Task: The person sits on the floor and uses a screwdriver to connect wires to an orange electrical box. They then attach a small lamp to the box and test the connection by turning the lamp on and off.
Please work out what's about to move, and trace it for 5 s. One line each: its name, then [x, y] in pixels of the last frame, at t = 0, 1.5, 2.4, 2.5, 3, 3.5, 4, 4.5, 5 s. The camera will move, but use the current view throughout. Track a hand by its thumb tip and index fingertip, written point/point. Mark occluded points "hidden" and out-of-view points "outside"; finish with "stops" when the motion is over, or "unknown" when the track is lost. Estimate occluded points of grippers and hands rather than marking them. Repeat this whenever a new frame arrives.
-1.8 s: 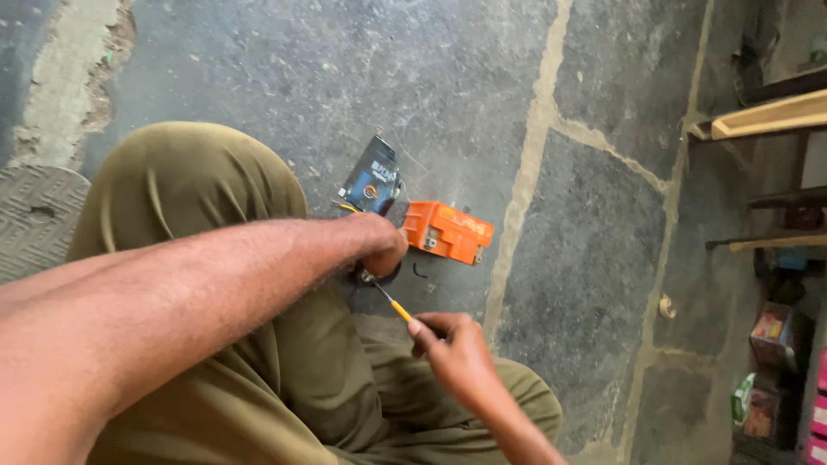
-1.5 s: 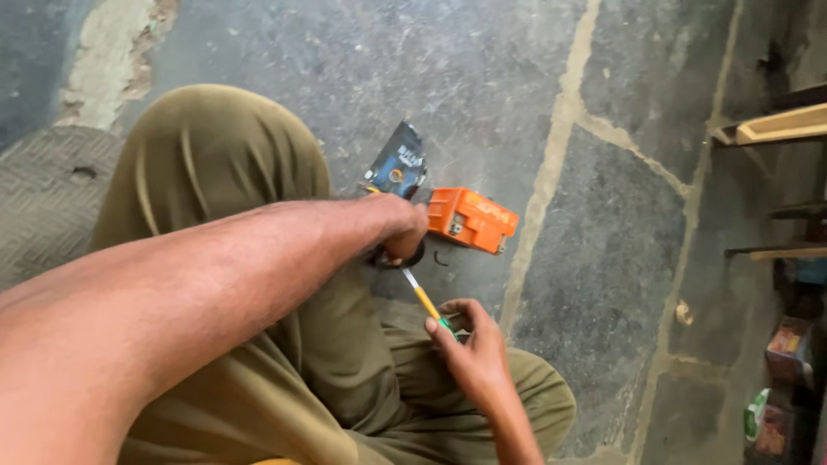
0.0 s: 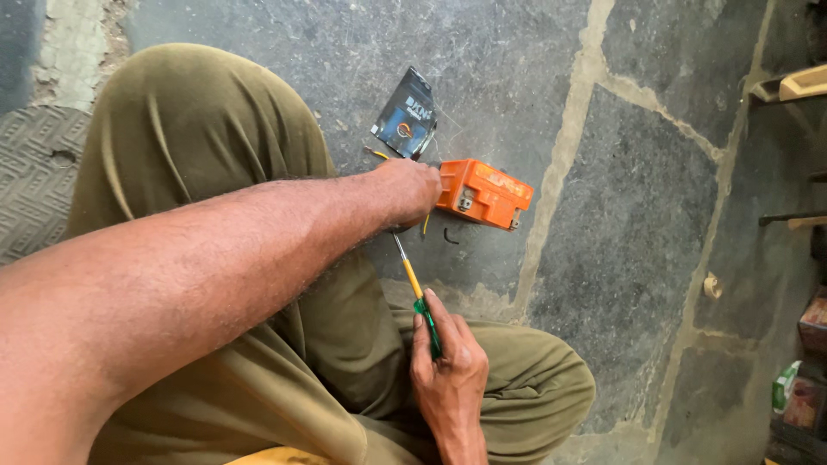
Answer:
green and yellow screwdriver: [417, 292] [439, 293] [458, 277] [459, 276] [459, 274] [455, 284] [445, 301] [431, 292] [426, 289]
small round black LED lamp: [395, 226] [407, 214] [402, 217] [405, 218] [413, 222] [413, 221] [412, 224] [406, 223] [405, 226]
yellow wire: [425, 223] [430, 224] [439, 198] [440, 199] [407, 139] [411, 139] stops
left hand: [406, 214]/[421, 199] [395, 214]/[413, 189] [410, 211]/[418, 182] [413, 209]/[427, 177] [414, 218]/[432, 176] [415, 218]/[427, 194] [413, 220]/[428, 199] [414, 218]/[429, 204] [413, 220]/[430, 208]
right hand: [422, 317]/[429, 291] [439, 313]/[457, 296] [458, 299]/[476, 283] [458, 298]/[477, 282] [460, 296]/[477, 280] [456, 307]/[468, 287] [445, 323]/[454, 298] [430, 316]/[440, 291] [423, 314]/[436, 288]

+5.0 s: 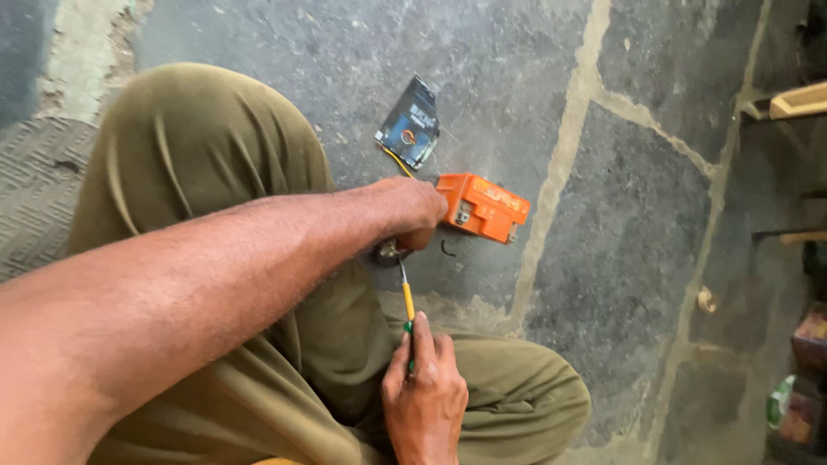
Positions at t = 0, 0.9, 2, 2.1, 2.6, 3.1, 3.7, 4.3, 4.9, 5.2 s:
green and yellow screwdriver: [410, 315] [451, 308] [452, 295] [450, 285] [467, 273] [463, 296] [460, 283] [480, 260] [482, 286] [470, 314]
small round black LED lamp: [390, 249] [395, 252] [395, 241] [396, 237] [403, 232] [398, 246] [396, 241] [399, 240] [401, 241] [395, 256]
yellow wire: [399, 163] [407, 166] [404, 158] [404, 155] [414, 152] [405, 162] [399, 155] [407, 154] [440, 219] [439, 206]
left hand: [398, 243]/[415, 230] [409, 252]/[420, 234] [409, 244]/[412, 225] [410, 240]/[415, 223] [419, 233]/[418, 218] [400, 247]/[402, 228] [400, 250]/[404, 225] [407, 243]/[401, 224] [419, 232]/[419, 220] [421, 241]/[439, 223]
right hand: [406, 341]/[420, 314] [462, 346]/[444, 307] [455, 334]/[440, 295] [453, 329]/[438, 290] [448, 315]/[446, 285] [451, 314]/[456, 293] [453, 309]/[459, 285] [477, 306]/[468, 273] [476, 296]/[480, 279] [453, 309]/[483, 279]

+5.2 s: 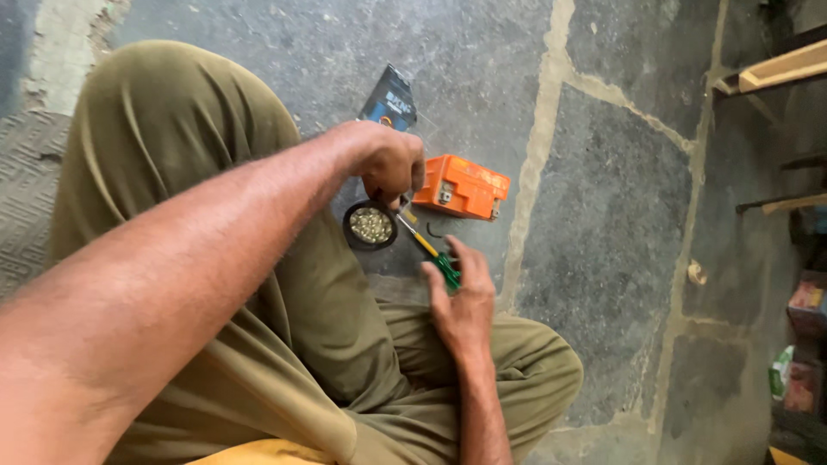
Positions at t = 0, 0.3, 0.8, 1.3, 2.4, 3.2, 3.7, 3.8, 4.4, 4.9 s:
green and yellow screwdriver: [432, 252] [449, 232] stops
small round black LED lamp: [370, 226] [385, 242] [387, 239] [399, 233] [399, 232] [385, 256] [382, 254] [381, 253] [395, 242] [404, 241]
yellow wire: [407, 176] [404, 162] [398, 138] [400, 132] [397, 141] [392, 163] [391, 164] [392, 164] [395, 158] [398, 154]
left hand: [392, 208]/[410, 193] [397, 229]/[426, 210] [400, 224]/[435, 222] [405, 202]/[421, 207] [424, 220]/[409, 215] [412, 246]/[393, 240] [411, 245]/[399, 232] [413, 244]/[402, 228] [432, 238]/[409, 226] [425, 241]/[417, 224]
right hand: [426, 267]/[452, 237] [368, 251]/[409, 224] [395, 251]/[412, 219] [408, 246]/[419, 212] [413, 241]/[427, 223] [421, 253]/[426, 238] [415, 250]/[415, 243] [415, 249]/[416, 242] [430, 239]/[429, 236] [437, 239]/[433, 236]

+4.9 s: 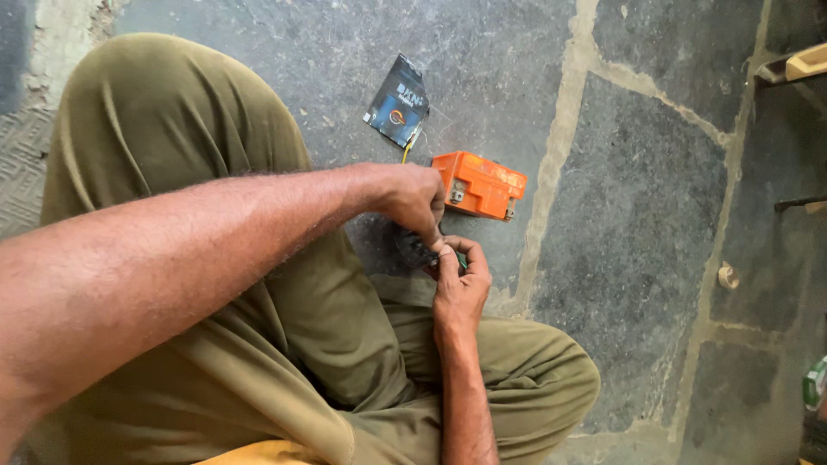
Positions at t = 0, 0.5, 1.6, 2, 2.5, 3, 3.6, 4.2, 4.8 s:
small round black LED lamp: [411, 248] [407, 244] [409, 261] [382, 258] [382, 258] [382, 258] [383, 266] [398, 265] [398, 270]
yellow wire: [406, 155] [408, 161] [415, 177] [405, 219] [405, 226] [409, 239] [369, 198] [379, 220] [388, 241]
left hand: [433, 249]/[425, 230] [434, 238]/[435, 231] [432, 248]/[428, 243] [395, 190]/[398, 183] [407, 193]/[411, 193] [399, 217]/[412, 217] [376, 214]/[382, 210] [383, 205]/[384, 210] [393, 243]/[385, 247]
right hand: [447, 247]/[442, 243] [443, 243]/[444, 237] [443, 257]/[439, 252] [446, 253]/[445, 250] [433, 260]/[449, 244] [433, 256]/[436, 248] [400, 281]/[419, 249] [404, 246]/[422, 236] [420, 257]/[423, 252]

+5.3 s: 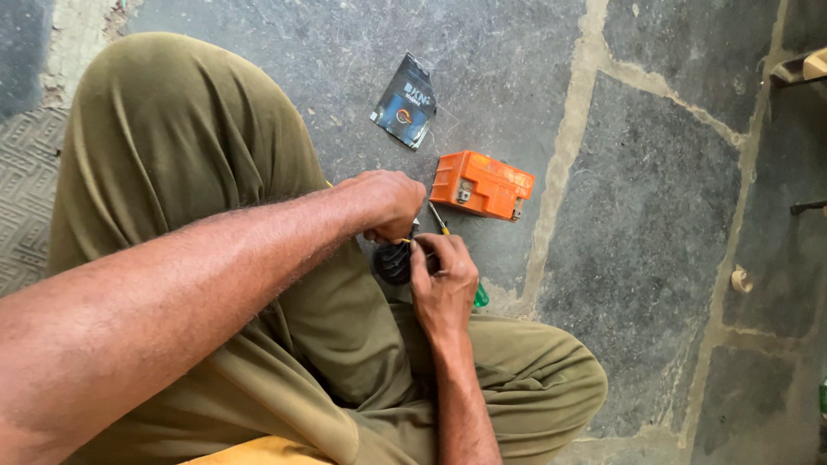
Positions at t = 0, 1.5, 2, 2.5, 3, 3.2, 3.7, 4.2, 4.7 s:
yellow wire: [401, 240] [392, 244] [399, 245] [334, 185] [335, 184] [402, 245] [338, 190] stops
left hand: [378, 237]/[381, 230] [376, 235]/[387, 222] [382, 236]/[395, 222] [384, 237]/[396, 225] [386, 237]/[398, 222] [387, 237]/[397, 225] [393, 238]/[405, 225] [396, 235]/[411, 220] [398, 236]/[416, 220]
right hand: [417, 245]/[420, 239] [420, 265]/[409, 243] [414, 239]/[418, 253] [409, 262]/[411, 242] [412, 258]/[410, 242] [415, 255]/[415, 244] [426, 241]/[419, 267] [417, 258]/[423, 253] [432, 253]/[432, 254]

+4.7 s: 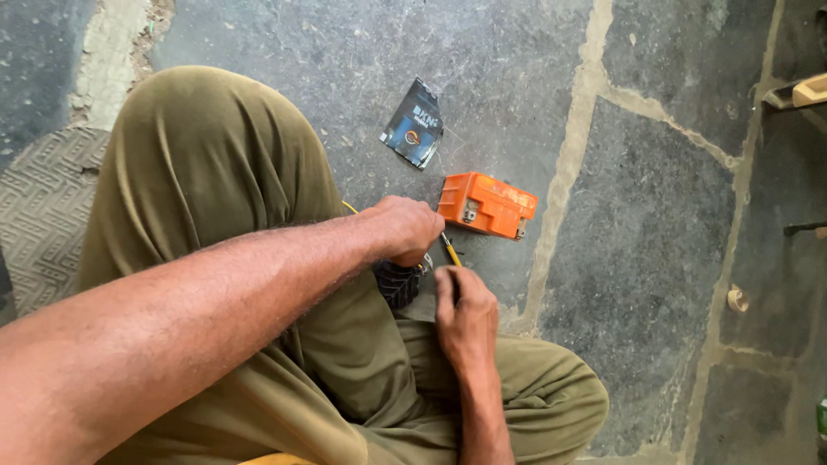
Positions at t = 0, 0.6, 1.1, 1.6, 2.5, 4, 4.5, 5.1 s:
small round black LED lamp: [398, 282] [397, 285] [396, 287] [393, 284] [399, 281] [410, 274] [420, 273] [417, 278]
yellow wire: [350, 208] hidden hidden hidden hidden [440, 260] [503, 286] [516, 283]
left hand: [406, 254]/[423, 238] [393, 263]/[417, 244] [398, 259]/[415, 246] [401, 264]/[412, 249] [401, 253]/[417, 238] [420, 258]/[417, 254] [440, 254]/[453, 241] [445, 271]/[461, 261]
right hand: [440, 272]/[440, 272] [419, 271]/[417, 282] [420, 286]/[422, 270] [416, 280]/[421, 284] [428, 268]/[431, 262] [436, 262]/[458, 247] [505, 274]/[506, 262] [527, 280]/[529, 264]

